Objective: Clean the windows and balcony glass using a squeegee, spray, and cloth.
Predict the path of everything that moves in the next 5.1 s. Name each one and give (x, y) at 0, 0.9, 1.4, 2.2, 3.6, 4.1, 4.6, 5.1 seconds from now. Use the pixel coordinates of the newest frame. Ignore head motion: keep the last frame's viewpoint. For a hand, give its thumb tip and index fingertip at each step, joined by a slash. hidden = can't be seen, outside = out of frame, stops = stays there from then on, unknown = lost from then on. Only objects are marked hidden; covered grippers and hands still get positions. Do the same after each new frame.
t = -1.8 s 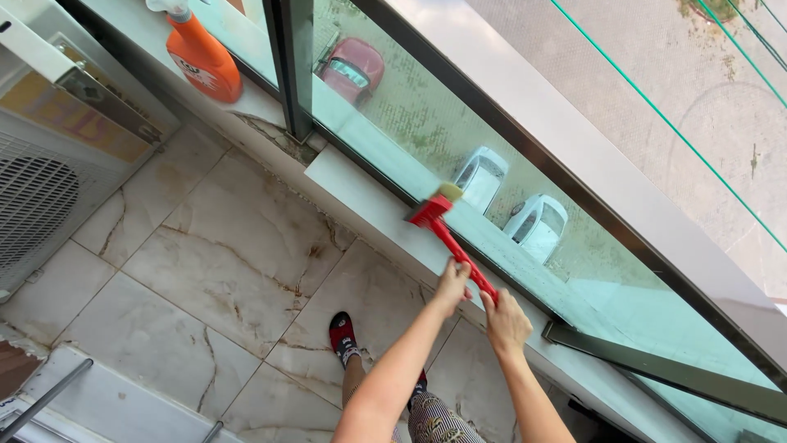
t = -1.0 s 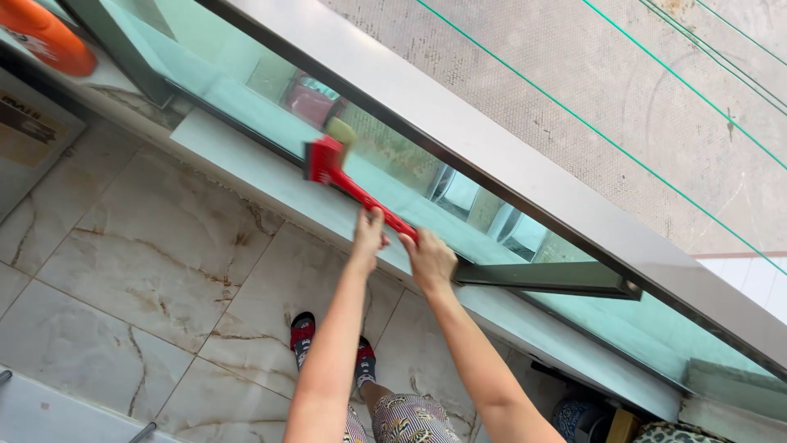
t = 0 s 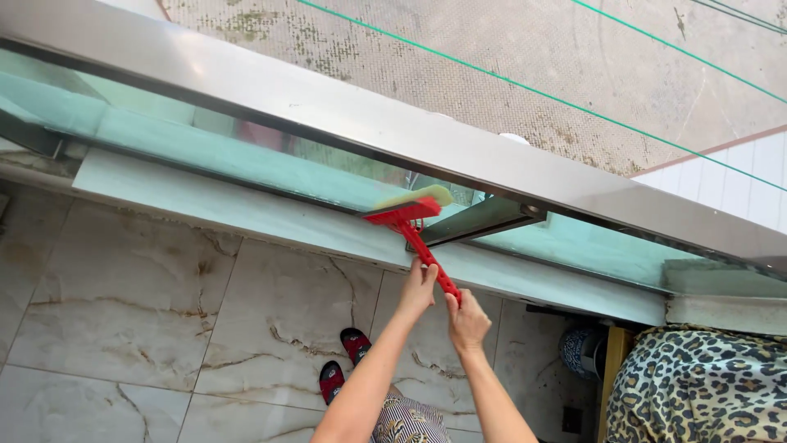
red squeegee with sponge: (414, 239) (395, 247) (388, 256) (584, 369) (756, 311) (757, 301) (763, 304) (715, 306)
left hand: (437, 264)/(433, 264) (401, 271)/(390, 271) (396, 281)/(384, 281) (554, 401)/(551, 372) (559, 289)/(571, 268) (568, 292)/(575, 272) (621, 320)/(623, 305) (683, 332)/(689, 316)
right hand: (448, 293)/(458, 296) (400, 293)/(388, 289) (398, 305)/(386, 320) (566, 431)/(560, 426) (684, 330)/(718, 336) (677, 318)/(725, 328) (679, 323)/(730, 336) (650, 337)/(689, 338)

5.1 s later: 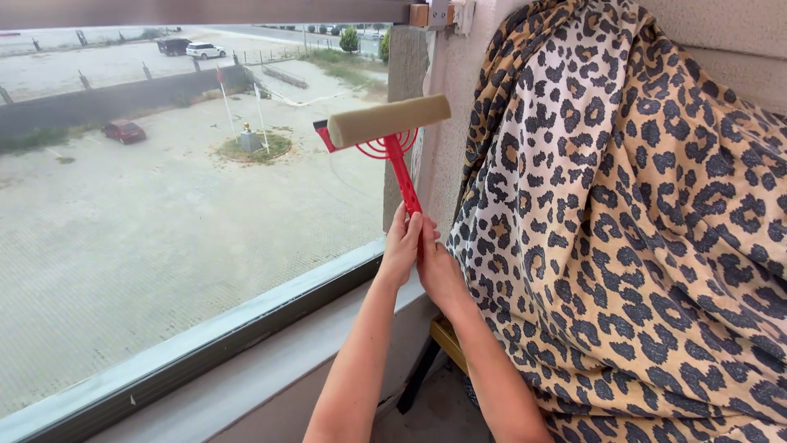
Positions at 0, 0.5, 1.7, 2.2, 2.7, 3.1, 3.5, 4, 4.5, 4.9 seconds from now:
red squeegee with sponge: (400, 167) (409, 285) (405, 275) (312, 132) (325, 192) (339, 287) (348, 327) (357, 338) (309, 313) (181, 178)
left hand: (418, 214)/(414, 199) (424, 316)/(424, 307) (424, 323)/(415, 302) (321, 208)/(315, 187) (343, 256)/(341, 238) (357, 342)/(356, 326) (375, 376)/(379, 364) (387, 382)/(391, 369) (337, 371)/(332, 350) (211, 262)/(203, 239)
right hand: (423, 252)/(432, 213) (434, 354)/(435, 321) (432, 359)/(437, 323) (326, 234)/(336, 192) (350, 281)/(356, 240) (368, 367)/(368, 329) (385, 402)/(380, 362) (395, 411)/(387, 371) (343, 395)/(341, 358) (216, 300)/(226, 244)

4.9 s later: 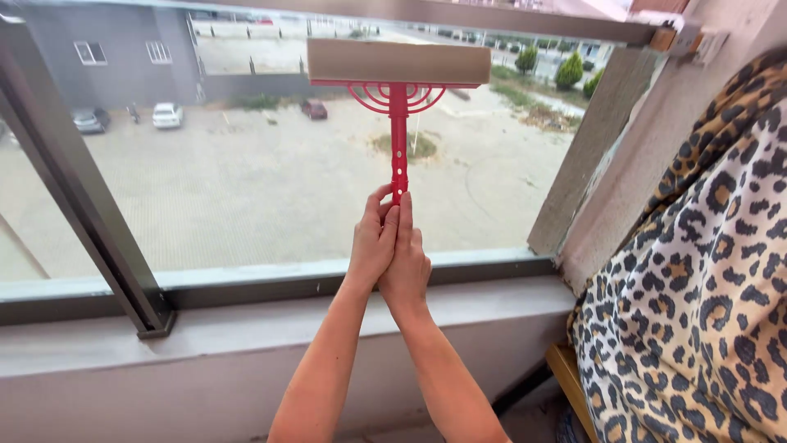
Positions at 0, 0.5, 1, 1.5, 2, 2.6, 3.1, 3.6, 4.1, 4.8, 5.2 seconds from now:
red squeegee with sponge: (398, 126) (401, 147) (399, 278) (387, 326) (386, 343) (374, 271) (311, 118) (308, 132) (321, 264) (329, 357) (331, 371)
left hand: (394, 207)/(393, 185) (393, 226)/(390, 204) (400, 343)/(396, 323) (390, 386)/(388, 372) (397, 405)/(394, 392) (379, 347)/(370, 318) (317, 202)/(310, 170) (309, 212)/(302, 179) (319, 331)/(313, 302) (330, 414)/(328, 386) (334, 440)/(331, 409)
right hand: (380, 242)/(411, 196) (381, 263)/(414, 220) (397, 376)/(417, 337) (388, 425)/(403, 377) (395, 440)/(405, 389) (371, 376)/(394, 334) (306, 231)/(327, 185) (305, 244)/(329, 201) (314, 359)/(334, 320) outside/(348, 399) outside/(348, 422)

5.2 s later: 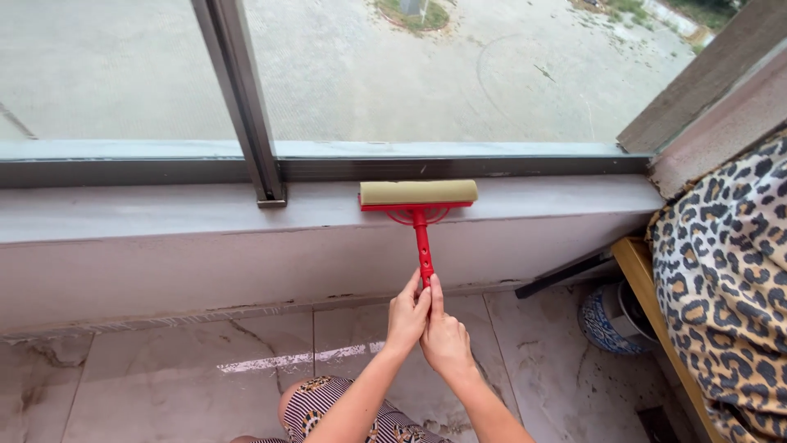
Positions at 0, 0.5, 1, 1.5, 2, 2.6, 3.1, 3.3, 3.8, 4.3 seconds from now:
red squeegee with sponge: (421, 233) outside outside (350, 121) (349, 184) (347, 210) (367, 214) (369, 212) (119, 218) outside
left hand: (428, 289)/(418, 266) (354, 91)/(344, 49) (345, 63)/(336, 25) (346, 197)/(338, 168) (350, 248)/(343, 226) (351, 266)/(343, 245) (373, 269)/(361, 245) (381, 269)/(366, 241) (205, 328)/(163, 298) outside
right hand: (425, 316)/(442, 275) (342, 127)/(384, 71) (333, 110)/(377, 47) (336, 224)/(366, 185) (342, 278)/(366, 237) (351, 302)/(367, 253) (376, 304)/(389, 258) (384, 307)/(401, 262) (250, 392)/(259, 306) outside

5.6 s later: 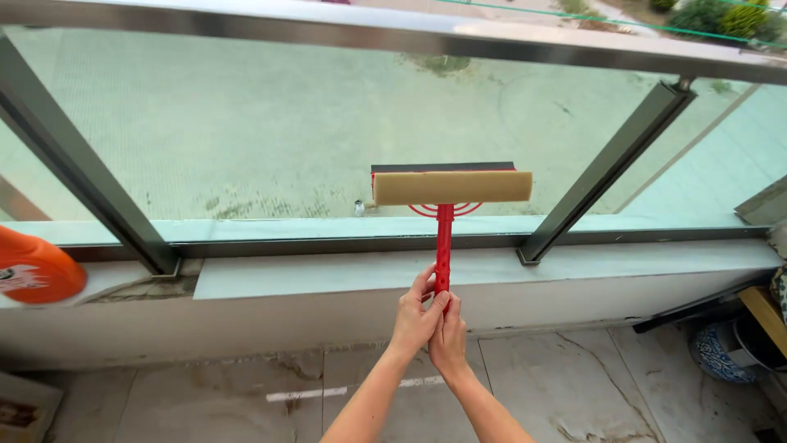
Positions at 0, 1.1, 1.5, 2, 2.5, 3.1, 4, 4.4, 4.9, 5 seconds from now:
red squeegee with sponge: (444, 230) (513, 136) (505, 163) (491, 235) (467, 288) (464, 296) (424, 141) (412, 187) (408, 252) (410, 267)
left hand: (446, 294)/(435, 263) (502, 201)/(497, 177) (495, 220)/(487, 200) (485, 281)/(478, 263) (473, 332)/(467, 327) (471, 336)/(467, 334) (422, 199)/(410, 172) (414, 243)/(403, 221) (412, 299)/(402, 279) (413, 313)/(404, 294)
right hand: (440, 303)/(442, 291) (492, 210)/(499, 207) (480, 232)/(490, 225) (471, 292)/(478, 288) (469, 339)/(476, 335) (467, 352)/(474, 355) (399, 210)/(418, 205) (399, 253)/(412, 247) (400, 308)/(410, 302) (401, 322)/(413, 317)

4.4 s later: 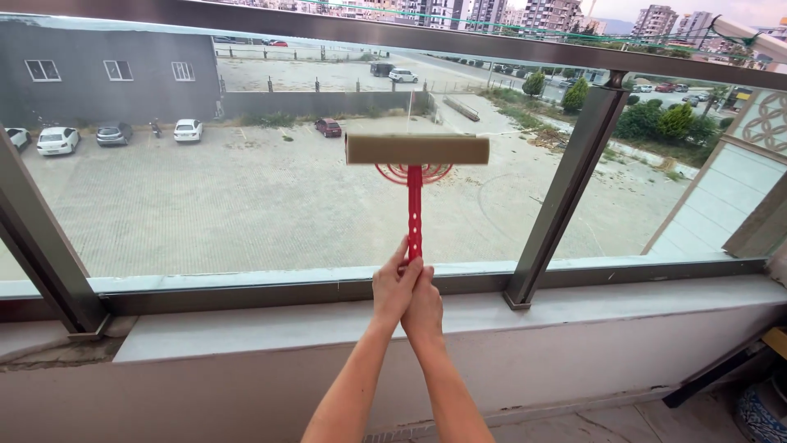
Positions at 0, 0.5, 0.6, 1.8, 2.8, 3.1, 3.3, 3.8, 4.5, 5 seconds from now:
red squeegee with sponge: (414, 192) (412, 284) (415, 306) (400, 358) (333, 156) (329, 130) (332, 118) (343, 219) (355, 354) (342, 384)
left hand: (419, 261)/(405, 236) (419, 346)/(404, 320) (421, 368)/(408, 343) (414, 429)/(398, 400) (330, 228)/(316, 195) (327, 209)/(312, 170) (333, 200)/(320, 165) (341, 290)/(330, 258) (358, 424)/(347, 393) outside/(334, 424)
right hand: (400, 278)/(417, 272) (402, 362)/(416, 355) (405, 385)/(421, 379) outside/(420, 442) (310, 249)/(333, 243) (312, 227)/(332, 221) (312, 221)/(339, 216) (325, 305)/(348, 303) outside/(366, 440) outside

